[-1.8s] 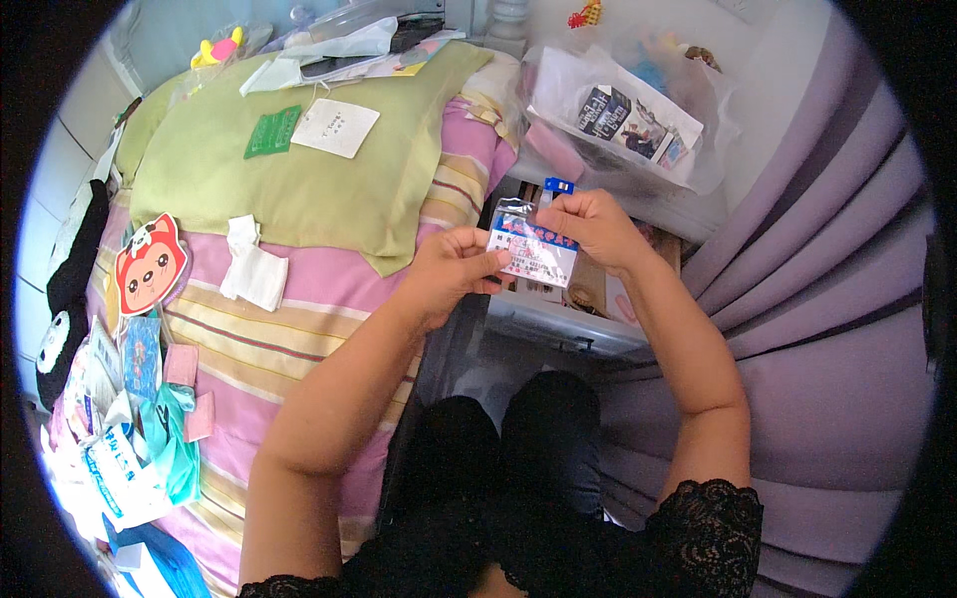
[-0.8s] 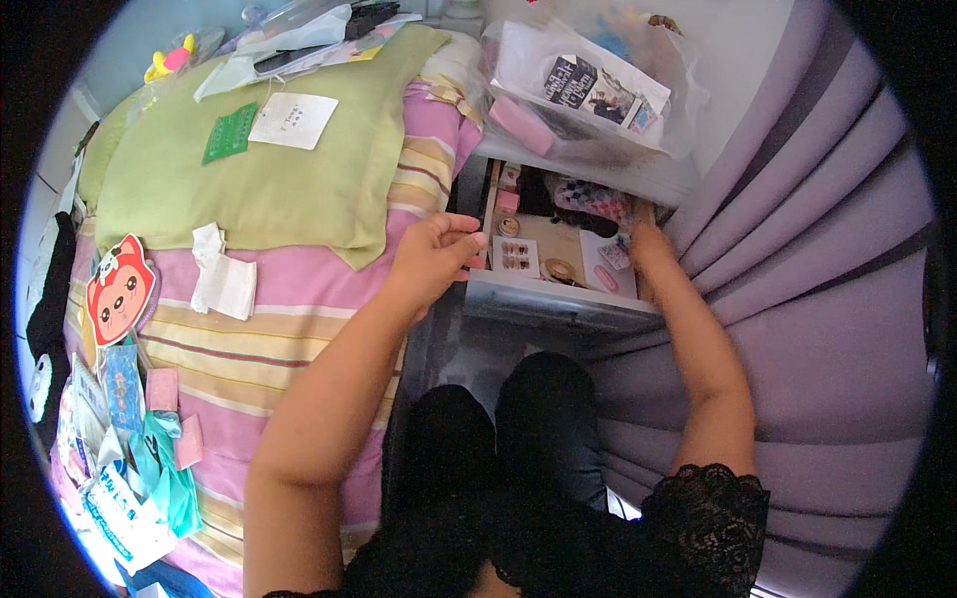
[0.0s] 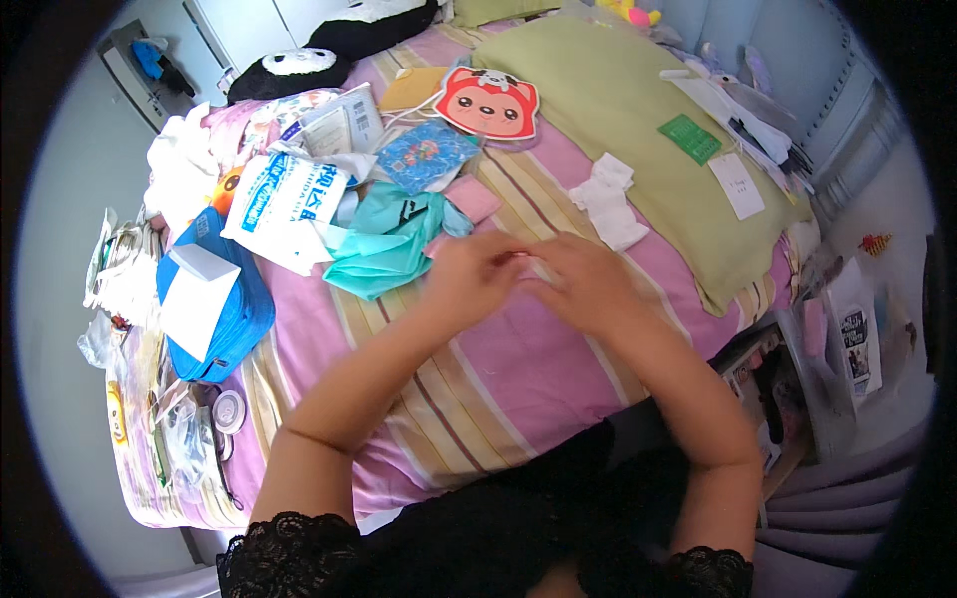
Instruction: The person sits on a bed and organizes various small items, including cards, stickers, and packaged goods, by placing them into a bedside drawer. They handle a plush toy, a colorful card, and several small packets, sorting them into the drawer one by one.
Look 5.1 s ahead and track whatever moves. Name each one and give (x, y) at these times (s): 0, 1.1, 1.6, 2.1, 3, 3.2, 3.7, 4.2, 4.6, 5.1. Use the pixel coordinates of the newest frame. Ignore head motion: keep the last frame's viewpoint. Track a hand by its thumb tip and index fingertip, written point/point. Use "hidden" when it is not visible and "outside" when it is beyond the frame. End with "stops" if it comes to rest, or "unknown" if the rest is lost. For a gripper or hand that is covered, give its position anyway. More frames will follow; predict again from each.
blue patterned square packet: (426, 154) (438, 152) (581, 241) (612, 250) (570, 197) (560, 186) (594, 200) (649, 290) (758, 357) (745, 357)
left hand: (526, 258)/(521, 248) (416, 204)/(396, 194) (501, 237)/(491, 210) (577, 233)/(570, 224) (571, 253)/(567, 235) (566, 247)/(561, 229) (558, 238)/(559, 232) (590, 270)/(604, 256) (738, 346)/(732, 341) (727, 353)/(721, 353)
right hand: (539, 281)/(538, 252) (512, 157)/(504, 141) (624, 259)/(625, 247) (657, 241)/(654, 246) (635, 191)/(626, 197) (625, 203)/(621, 198) (652, 180)/(646, 176) (710, 288)/(704, 271) (771, 385)/(760, 379) (756, 391)/(734, 385)

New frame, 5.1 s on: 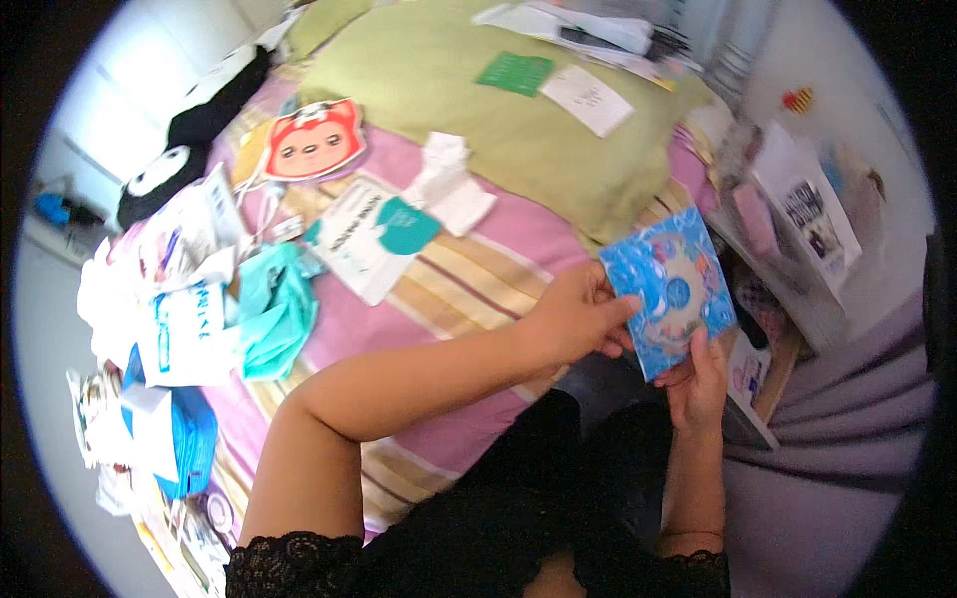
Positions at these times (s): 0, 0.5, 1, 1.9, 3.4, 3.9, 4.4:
blue patterned square packet: (668, 293) (556, 268) (610, 249) (648, 308) (669, 322) hidden hidden
teal and white acne patch packet: (371, 238) (354, 219) (397, 228) (624, 346) (667, 309) hidden hidden
upper nightstand drawer: (736, 401) (736, 401) (736, 401) (714, 386) (740, 311) stops
left hand: (637, 302)/(636, 299) (365, 258)/(353, 245) (346, 238)/(356, 217) (618, 328)/(626, 291) (687, 337)/(666, 314) (449, 335)/(446, 295) (294, 316)/(287, 307)
right hand: (700, 325)/(671, 324) (605, 274)/(591, 269) (654, 239)/(636, 215) (709, 376)/(701, 365) (699, 319)/(691, 314) (665, 310)/(661, 308) (343, 214)/(352, 192)

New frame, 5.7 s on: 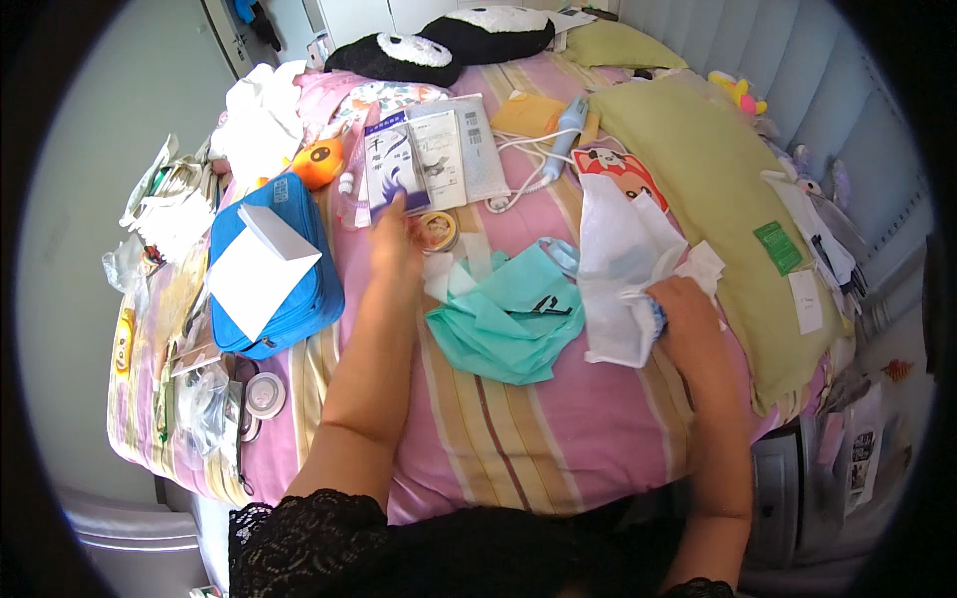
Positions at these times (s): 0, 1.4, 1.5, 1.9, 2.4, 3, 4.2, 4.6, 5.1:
white plastic bag with blue print: (625, 269) (672, 194) stops
long purple and white insole packet: (393, 164) (717, 270) (750, 330) (832, 415) (739, 546) (722, 506) hidden hidden hidden
printed paper sheet: (438, 158) (438, 158) (438, 158) (438, 158) hidden hidden (469, 159) (545, 237) (586, 238)
purple headband: (356, 167) (356, 167) (356, 167) (356, 167) (356, 167) (356, 167) (356, 167) (356, 167) (440, 193)
left hand: (403, 194)/(407, 198) (632, 333)/(617, 352) (657, 358)/(634, 369) (724, 450)/(769, 361) (683, 414)/(710, 382) (686, 416)/(713, 383) (464, 205)/(462, 198) (593, 314)/(605, 302) (425, 219)/(411, 211)
right hand: (661, 313)/(656, 295) (750, 302)/(741, 280) (778, 320)/(773, 301) (843, 444)/(845, 431) (737, 564)/(736, 561) (733, 523)/(732, 523) (611, 304)/(620, 277) (629, 289)/(644, 262) (715, 305)/(725, 294)

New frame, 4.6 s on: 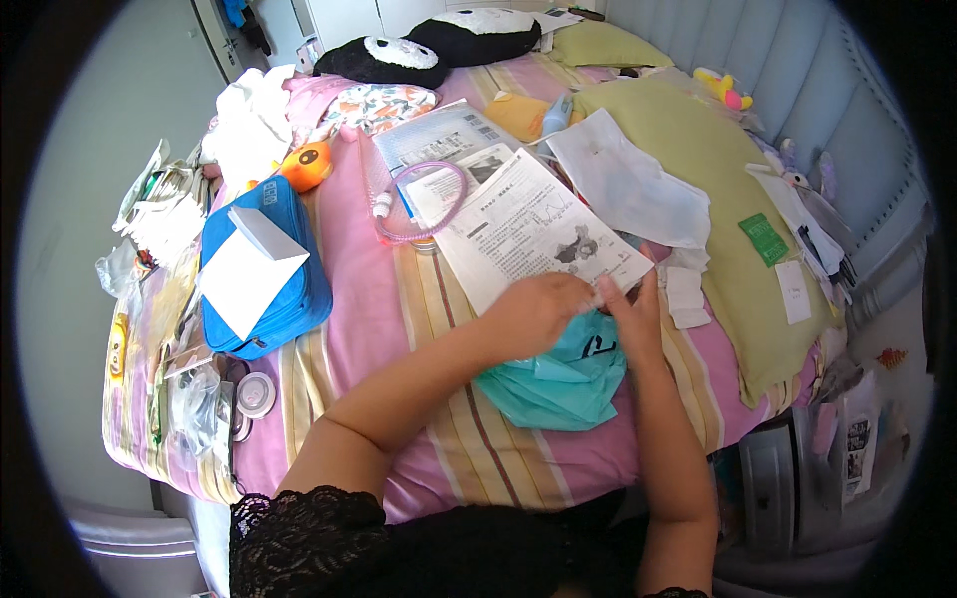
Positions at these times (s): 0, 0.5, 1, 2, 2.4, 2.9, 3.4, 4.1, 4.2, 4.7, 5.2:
printed paper sheet: (523, 232) (565, 232) (560, 234) (502, 205) (502, 205) (502, 205) (502, 205) (502, 205) (502, 205) (502, 205) hidden
purple headband: (420, 200) (419, 192) (369, 224) stops
bubble mailer with pink flap: (441, 147) (441, 147) (445, 146) (575, 77) (672, 243) (672, 237) (710, 241) (506, 195) stops
blue workbook: hidden hidden hidden hidden hidden (650, 232) (571, 185) (626, 225) (626, 220) (721, 140) (641, 213)
left hand: (573, 307)/(584, 294) (406, 219)/(392, 211) (423, 199)/(407, 176) (483, 81)/(496, 76) (591, 192)/(624, 216) (608, 211)/(618, 214) (510, 177)/(528, 171) (547, 218)/(571, 209) (546, 218)/(568, 196) (553, 208)/(454, 99) (575, 240)/(582, 222)
right hand: (609, 281)/(624, 254) (698, 294)/(707, 284) (674, 294)/(690, 279) (673, 278)/(686, 260) (744, 278)/(729, 280) (758, 260)/(747, 267) (773, 269)/(760, 270) (719, 226)/(697, 216) (711, 235)/(701, 219) (797, 63)/(770, 34) (738, 113)/(760, 88)

